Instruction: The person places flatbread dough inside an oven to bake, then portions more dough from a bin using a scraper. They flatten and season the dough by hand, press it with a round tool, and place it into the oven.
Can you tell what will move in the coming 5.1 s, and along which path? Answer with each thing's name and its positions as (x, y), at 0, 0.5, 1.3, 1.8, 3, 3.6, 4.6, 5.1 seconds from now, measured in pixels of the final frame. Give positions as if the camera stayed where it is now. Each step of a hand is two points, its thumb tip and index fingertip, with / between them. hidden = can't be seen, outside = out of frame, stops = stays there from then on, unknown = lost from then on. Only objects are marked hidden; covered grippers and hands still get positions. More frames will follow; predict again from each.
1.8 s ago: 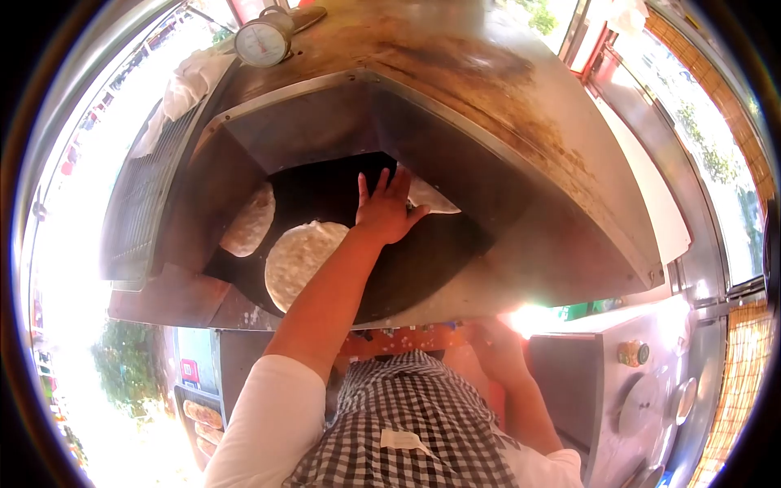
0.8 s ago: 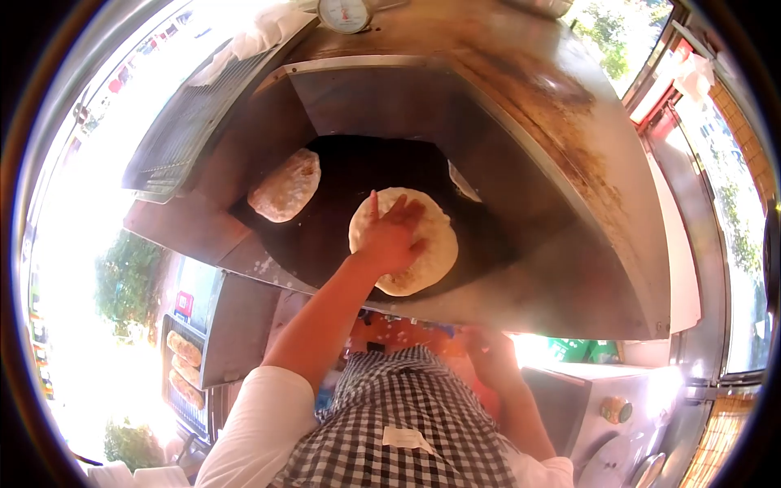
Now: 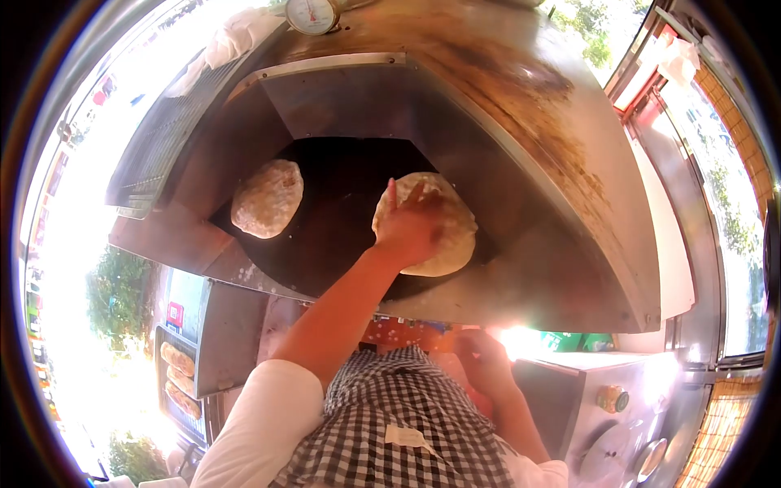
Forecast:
pale round flatbread: (425, 224) (425, 201) stops
browned round flatbread: (267, 198) (267, 198) (271, 210) (261, 238) (375, 245) (395, 242) (428, 227) (428, 227)
left hand: (436, 229)/(441, 201) (372, 255)/(371, 224) (287, 201)/(277, 183) (165, 268)/(163, 258) (341, 271)/(340, 269) (368, 258)/(364, 258) (289, 307)/(286, 297) (300, 349)/(298, 337)
right hand: (456, 344)/(459, 335) (430, 341)/(435, 334) (387, 357)/(396, 349) (392, 377)/(398, 367) (444, 368)/(447, 358) (451, 377)/(455, 368) (426, 414)/(436, 404) (416, 462)/(426, 454)

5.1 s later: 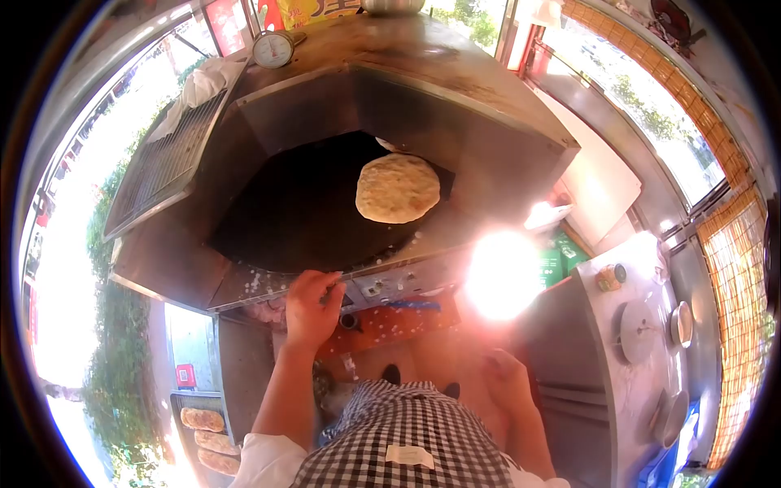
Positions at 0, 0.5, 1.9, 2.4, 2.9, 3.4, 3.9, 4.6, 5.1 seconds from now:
metal scraper with wooden handle: hidden hidden (659, 407) (659, 407) (659, 407) (661, 405) (674, 438) (677, 443) (674, 473)
left hand: (340, 289)/(336, 277) (449, 350)/(447, 340) (592, 371)/(595, 364) (647, 406)/(652, 400) (665, 384)/(670, 380) (672, 391)/(676, 386) (673, 421)/(677, 416) (680, 425)/(678, 421) (676, 450)/(674, 450)
right hand: (482, 363)/(485, 355) (549, 406)/(550, 401) (608, 455)/(605, 452) (637, 468)/(636, 467) (650, 434)/(651, 436) (656, 420)/(653, 422) (674, 449)/(677, 444) (677, 457)/(677, 454) (676, 481)/(672, 480)

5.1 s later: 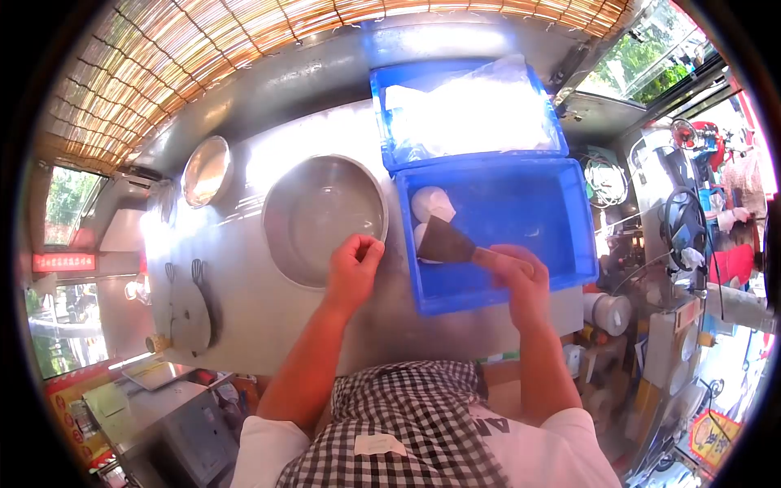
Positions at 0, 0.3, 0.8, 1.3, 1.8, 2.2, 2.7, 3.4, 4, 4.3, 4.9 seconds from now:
metal scraper with wooden handle: (464, 249) (444, 242) (460, 221) (454, 216) (439, 213) (434, 214) (430, 217) (480, 240) (475, 236) (446, 228) (378, 213)
piece of white dough: (423, 242) (423, 242) (423, 242) (433, 240) (432, 239) (433, 239) (433, 241) (432, 240) (445, 234) (409, 213) (317, 222)
left hand: (380, 245)/(379, 247) (411, 272)/(403, 258) (420, 271)/(411, 242) (447, 268)/(436, 234) (446, 266)/(436, 235) (447, 266)/(436, 235) (446, 265)/(438, 237) (447, 266)/(440, 240) (452, 263)/(440, 228) (429, 226)/(395, 198) (318, 218)/(311, 209)
right hand: (498, 259)/(490, 254) (458, 232)/(458, 231) (476, 220)/(476, 215) (467, 222)/(463, 211) (454, 216)/(449, 208) (443, 214)/(441, 208) (438, 211)/(434, 204) (503, 229)/(500, 230) (498, 227)/(493, 227) (446, 233)/(447, 217) (391, 211)/(396, 203)

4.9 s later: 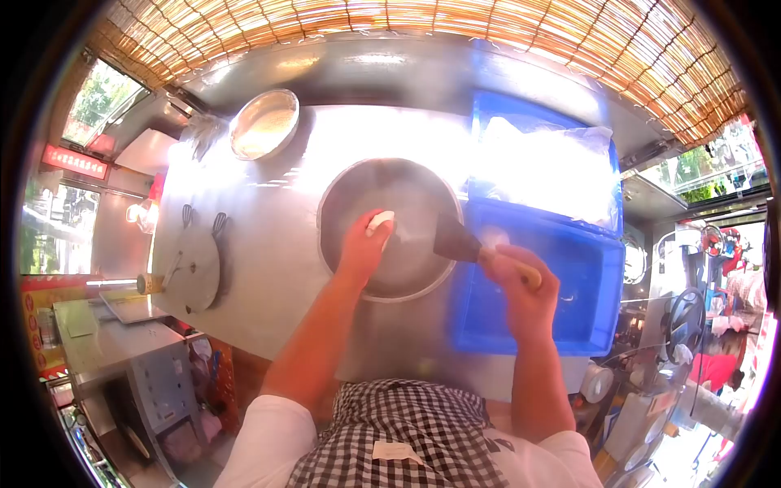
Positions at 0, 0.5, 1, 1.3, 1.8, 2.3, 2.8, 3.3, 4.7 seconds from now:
metal scraper with wooden handle: (473, 250) (453, 245) (454, 242) (454, 234) (475, 218) (375, 230) (349, 245) (300, 263) (304, 255)
piece of white dough: (381, 224) (375, 230) (396, 264) (411, 266) (413, 259) (255, 278) (242, 286) (258, 286) (257, 285)
left hand: (393, 225)/(382, 210) (383, 252)/(372, 210) (410, 281)/(382, 251) (422, 264)/(396, 250) (417, 251)/(421, 241) (266, 267)/(251, 249) (251, 278)/(233, 260) (275, 296)/(265, 269) (225, 313)/(218, 298)
right hand: (497, 259)/(498, 249) (467, 249)/(469, 244) (464, 241)/(467, 236) (470, 235)/(472, 232) (487, 228)/(489, 223) (367, 242)/(375, 236) (332, 256)/(342, 248) (282, 286)/(285, 269) (251, 269)/(254, 277)

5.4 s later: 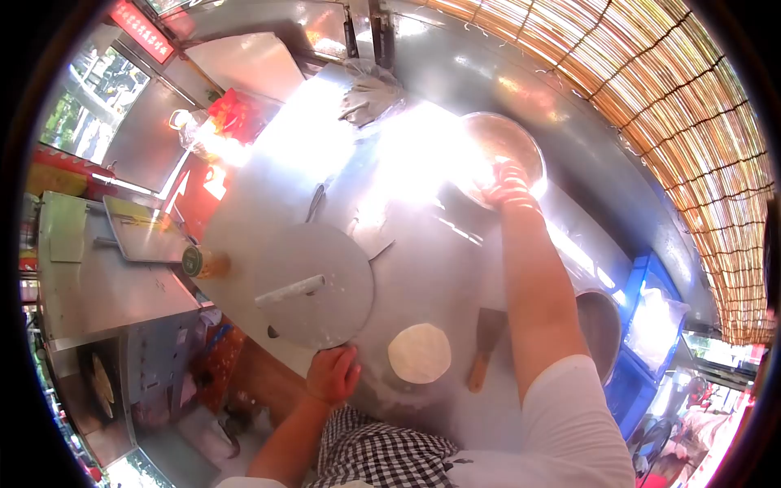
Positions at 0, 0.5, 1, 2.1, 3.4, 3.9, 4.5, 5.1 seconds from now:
left hand: (356, 367)/(354, 349) (356, 367)/(354, 350) (353, 371)/(352, 355) (444, 376)/(451, 342) (406, 416)/(420, 389) (356, 406)/(354, 379) (363, 403)/(362, 379) (403, 415)/(414, 389)
right hand: (505, 141)/(493, 143) (427, 336)/(414, 341) (442, 348)/(421, 342) (507, 393)/(488, 389) (430, 371)/(442, 347) (393, 364)/(417, 332) (425, 368)/(411, 362) (568, 347)/(579, 339)

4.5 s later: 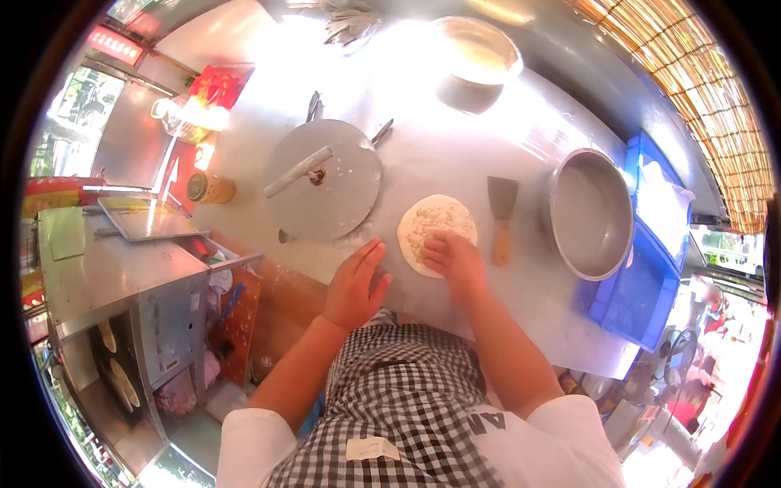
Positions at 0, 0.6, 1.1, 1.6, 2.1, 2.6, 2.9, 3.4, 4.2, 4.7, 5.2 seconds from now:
metal scraper with wooden handle: (502, 217) (502, 217) (502, 217) (514, 200) (533, 211) stops
round metal press with handle: (322, 179) (322, 179) (322, 179) (322, 179) (347, 181) (437, 237) stops
left hand: (386, 278)/(382, 247) (431, 295)/(438, 257) (382, 278)/(374, 246) (302, 212)/(282, 184) (336, 192)/(326, 178) (445, 245)/(445, 235) (404, 213)/(406, 199) (436, 227)/(430, 188) (428, 226)/(425, 191) (437, 253)/(430, 205) (441, 227)/(430, 182)
right hand: (446, 233)/(430, 236) (582, 204)/(591, 198) (524, 204)/(522, 202) (502, 235)/(506, 211) (512, 252)/(523, 230) (510, 245)/(523, 223) (475, 239)/(481, 210) (453, 227)/(463, 197) (447, 224)/(465, 191) (456, 229)/(467, 199) (455, 229)/(467, 199)

